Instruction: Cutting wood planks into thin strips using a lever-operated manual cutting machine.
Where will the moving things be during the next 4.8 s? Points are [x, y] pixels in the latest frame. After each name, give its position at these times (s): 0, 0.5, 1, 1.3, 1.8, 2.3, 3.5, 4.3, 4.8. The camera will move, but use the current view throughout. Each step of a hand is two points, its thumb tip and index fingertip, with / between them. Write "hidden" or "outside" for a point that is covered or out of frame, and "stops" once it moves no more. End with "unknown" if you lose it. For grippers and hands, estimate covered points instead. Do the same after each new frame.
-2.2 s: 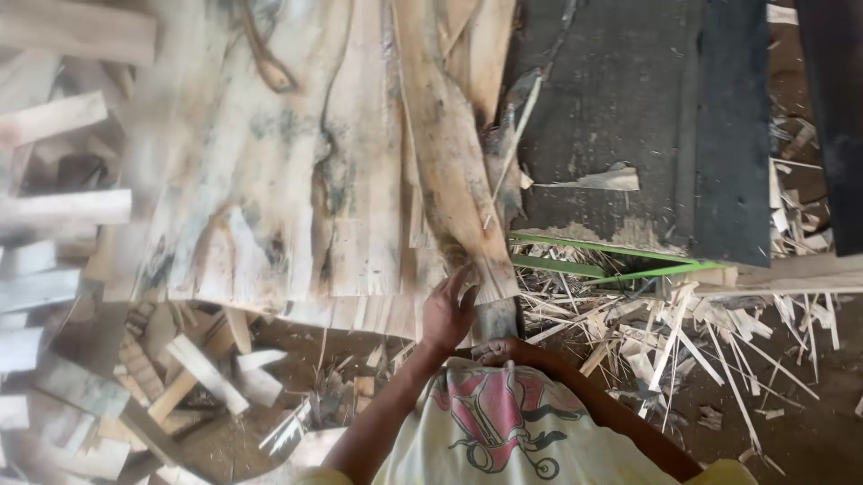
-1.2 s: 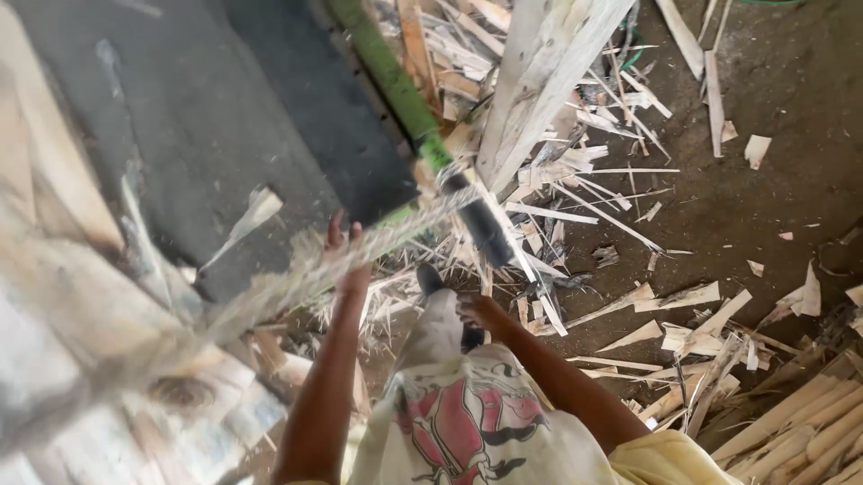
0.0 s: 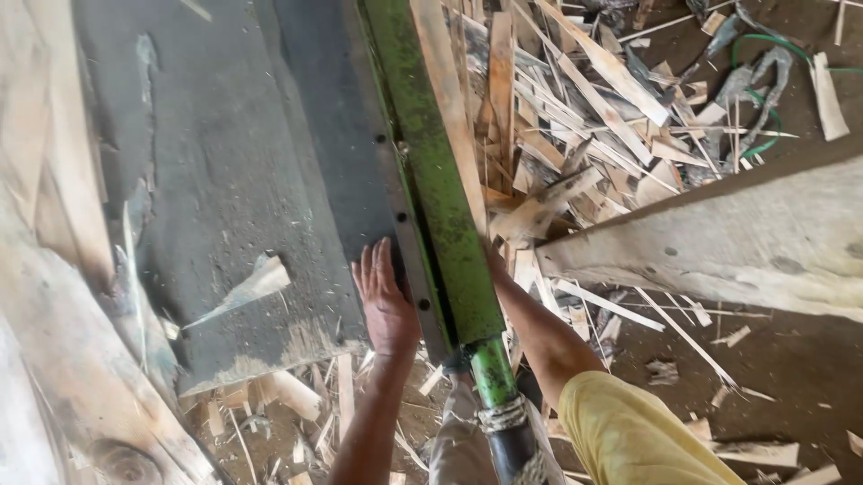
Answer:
green cutter blade lever with black handle: [434, 202] [434, 202] [434, 202] [434, 202] [434, 202] [434, 202] [460, 223] [440, 193] [410, 216]
long thin wood strip: [449, 115] [413, 25] [378, 3] outside outside outside [152, 296] [201, 197] [127, 344]
left hand: [396, 271]/[381, 238] [402, 271]/[374, 242] [404, 268]/[375, 240] [347, 247]/[321, 219] [130, 154]/[95, 121] [0, 314]/outside [272, 224]/[265, 228] [288, 238]/[276, 221] [242, 299]/[238, 287]
right hand: [468, 244]/[478, 234] [477, 242]/[471, 246] [517, 243]/[519, 225] [542, 278]/[549, 254] [471, 329]/[452, 308] [633, 289]/[628, 266] [550, 461]/[586, 361] [542, 438]/[555, 371] [544, 471]/[550, 388]

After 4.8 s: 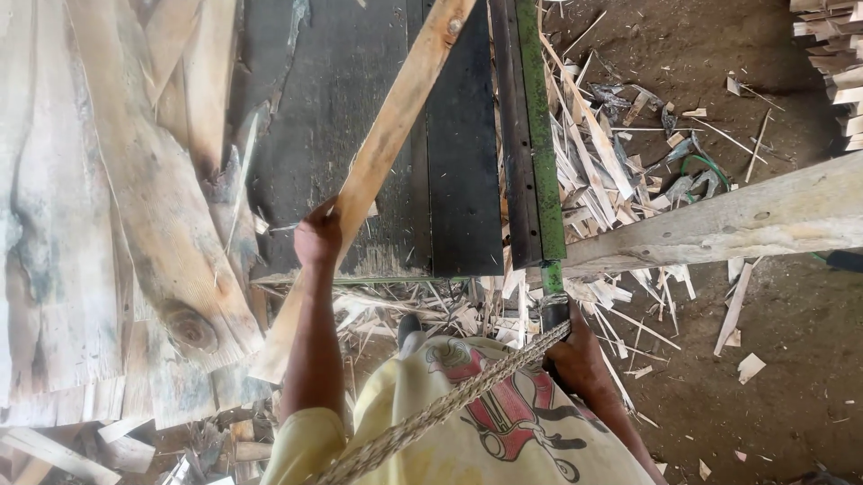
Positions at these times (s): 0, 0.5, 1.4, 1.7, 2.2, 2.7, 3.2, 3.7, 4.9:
green cutter blade lever with black handle: [535, 148] [540, 155] [541, 161] [547, 157] [554, 156] [558, 160] [558, 160] [558, 160] [544, 149]
long thin wood strip: [369, 168] [347, 196] [334, 202] [341, 190] [337, 189] [244, 264] [371, 168] [480, 160] [454, 118]
left hand: [337, 206]/[333, 198] [300, 218]/[293, 203] [325, 210]/[333, 202] [311, 236]/[315, 193] [322, 211]/[344, 183] [165, 236]/[196, 251] [307, 59]/[328, 26] [472, 294]/[462, 272] [447, 216]/[448, 194]
right hand: [546, 341]/[556, 298] [549, 340]/[559, 294] [538, 332]/[550, 305] [548, 336]/[559, 301] [615, 335]/[566, 302] [484, 283]/[512, 255] [476, 324]/[477, 316] [490, 291]/[488, 299] [539, 337]/[571, 283]

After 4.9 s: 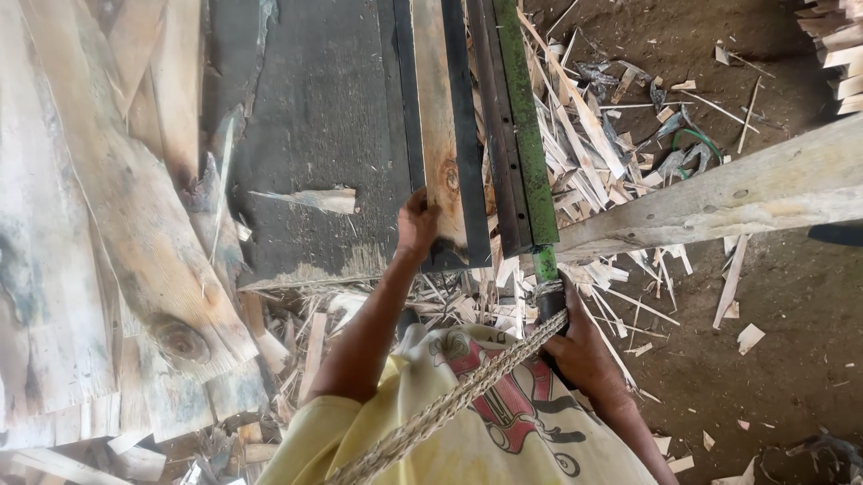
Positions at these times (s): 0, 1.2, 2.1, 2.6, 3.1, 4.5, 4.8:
green cutter blade lever with black handle: [526, 135] [513, 144] [519, 155] [526, 155] [513, 155] [505, 137] [493, 139]
long thin wood strip: [436, 108] [461, 103] [465, 113] [462, 130] [452, 113] [437, 106] [442, 103]
left hand: [434, 208]/[435, 186] [458, 189]/[445, 157] [459, 189]/[445, 158] [451, 188]/[440, 164] [461, 181]/[433, 155] [438, 217]/[437, 210] [456, 216]/[437, 186]
right hand: [530, 327]/[560, 271] [526, 329]/[549, 277] [535, 323]/[554, 273] [543, 319]/[568, 270] [526, 328]/[545, 290] [510, 325]/[529, 308] [512, 325]/[525, 313]

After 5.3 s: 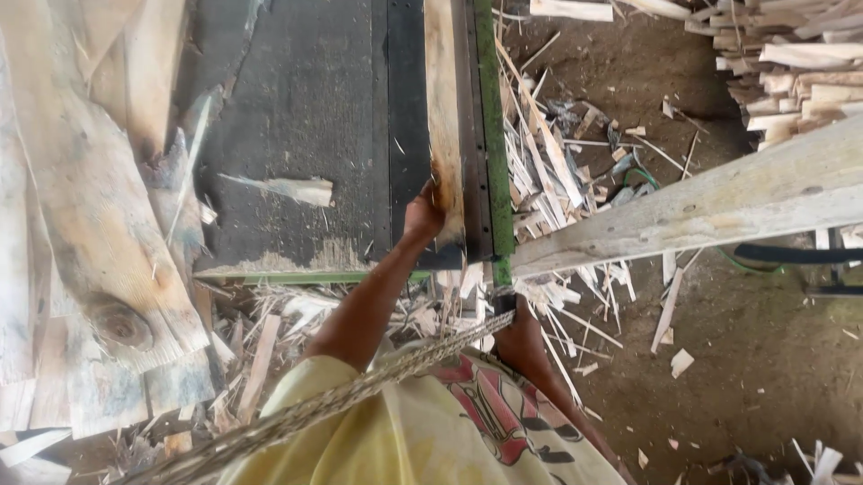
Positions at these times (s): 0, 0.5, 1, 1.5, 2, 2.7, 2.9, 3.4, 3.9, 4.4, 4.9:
green cutter blade lever with black handle: [494, 148] [473, 134] [494, 145] [524, 161] [524, 161] [524, 161] [524, 161] [532, 155] [516, 173] [520, 157] [498, 156]
long thin wood strip: [444, 108] [442, 107] [436, 129] [435, 179] [428, 182] [436, 152] [385, 122] [276, 163] [299, 167] [276, 146] [363, 165]
left hand: [439, 196]/[432, 178] [443, 204]/[435, 172] [440, 207]/[426, 182] [446, 285]/[441, 265] [431, 270]/[432, 260] [435, 161]/[440, 170] [383, 111]/[382, 116] [385, 176]/[383, 174] [390, 172]/[387, 172] [388, 197]/[382, 192] [383, 248]/[364, 237]
right hand: [494, 315]/[505, 301] [487, 314]/[504, 290] [488, 315]/[503, 303] [480, 293]/[469, 285] [494, 287]/[491, 279] [513, 278]/[510, 266] [532, 258]/[530, 246] [523, 329]/[534, 290] [519, 328]/[525, 322] [523, 332]/[531, 332] [499, 335]/[504, 323]

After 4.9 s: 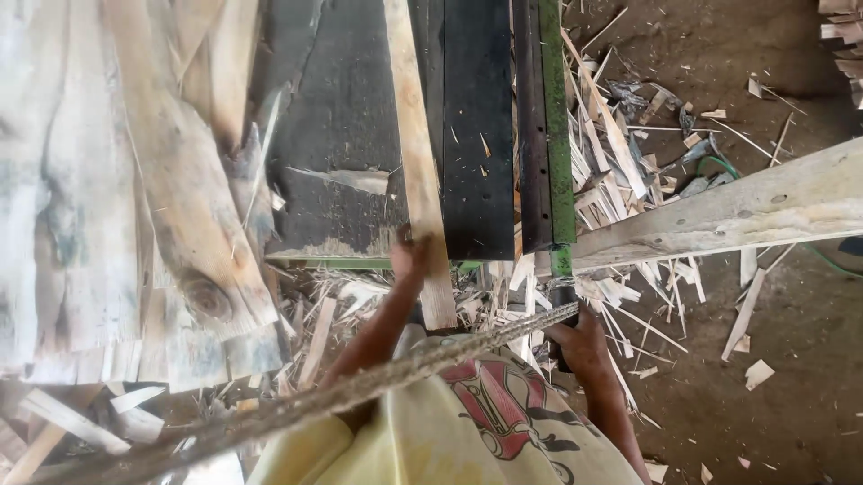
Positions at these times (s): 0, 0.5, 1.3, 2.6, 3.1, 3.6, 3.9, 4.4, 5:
green cutter blade lever with black handle: [553, 141] [545, 144] [552, 159] [549, 159] [539, 162] [536, 161] [549, 163] [559, 157] [541, 160]
long thin wood strip: [415, 155] [414, 136] [451, 160] [463, 151] [459, 139] [463, 152] [485, 140] [502, 126] [494, 136]
left hand: [431, 237]/[413, 226] [412, 244]/[410, 218] [441, 278]/[432, 260] [460, 270]/[445, 233] [474, 258]/[461, 232] [448, 276]/[436, 246] [483, 249]/[469, 214] [495, 219]/[484, 188] [489, 213]/[480, 184]
right hand: [546, 324]/[552, 314] [534, 327]/[545, 319] [537, 324]/[545, 310] [533, 324]/[547, 308] [534, 328]/[542, 310] [535, 329]/[545, 311] [544, 328]/[557, 305] [546, 324]/[561, 300] [540, 314]/[557, 293]

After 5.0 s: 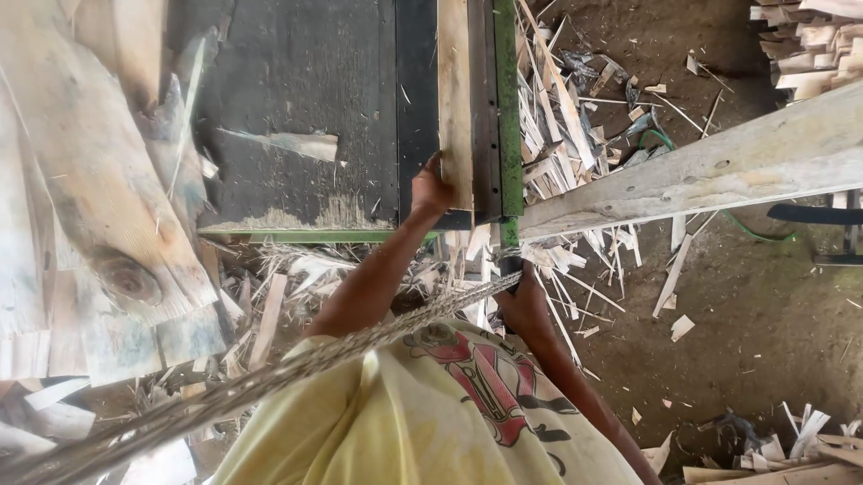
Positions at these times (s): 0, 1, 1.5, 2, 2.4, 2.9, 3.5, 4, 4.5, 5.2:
green cutter blade lever with black handle: [504, 121] [529, 129] [539, 127] [539, 127] [539, 127] hidden hidden hidden hidden hidden
long thin wood strip: [456, 101] [450, 126] [395, 163] [330, 203] [223, 248] [122, 263] [133, 307] [112, 316] [129, 337] [152, 304]
left hand: [449, 183]/[439, 152] [434, 253]/[431, 227] [343, 327]/[339, 325] [292, 356]/[299, 341] [217, 401]/[223, 376] [166, 312]/[135, 303] [98, 314]/[88, 297] [44, 326]/[14, 314] outside [90, 296]/[57, 285]
right hand: [497, 285]/[514, 265] [502, 290]/[516, 267] [425, 254]/[426, 229] [352, 231]/[355, 228] [414, 191]/[416, 168] [301, 341]/[292, 313] [329, 341]/[349, 326] [340, 338]/[354, 310] [374, 330]/[396, 304] [317, 338]/[317, 315]

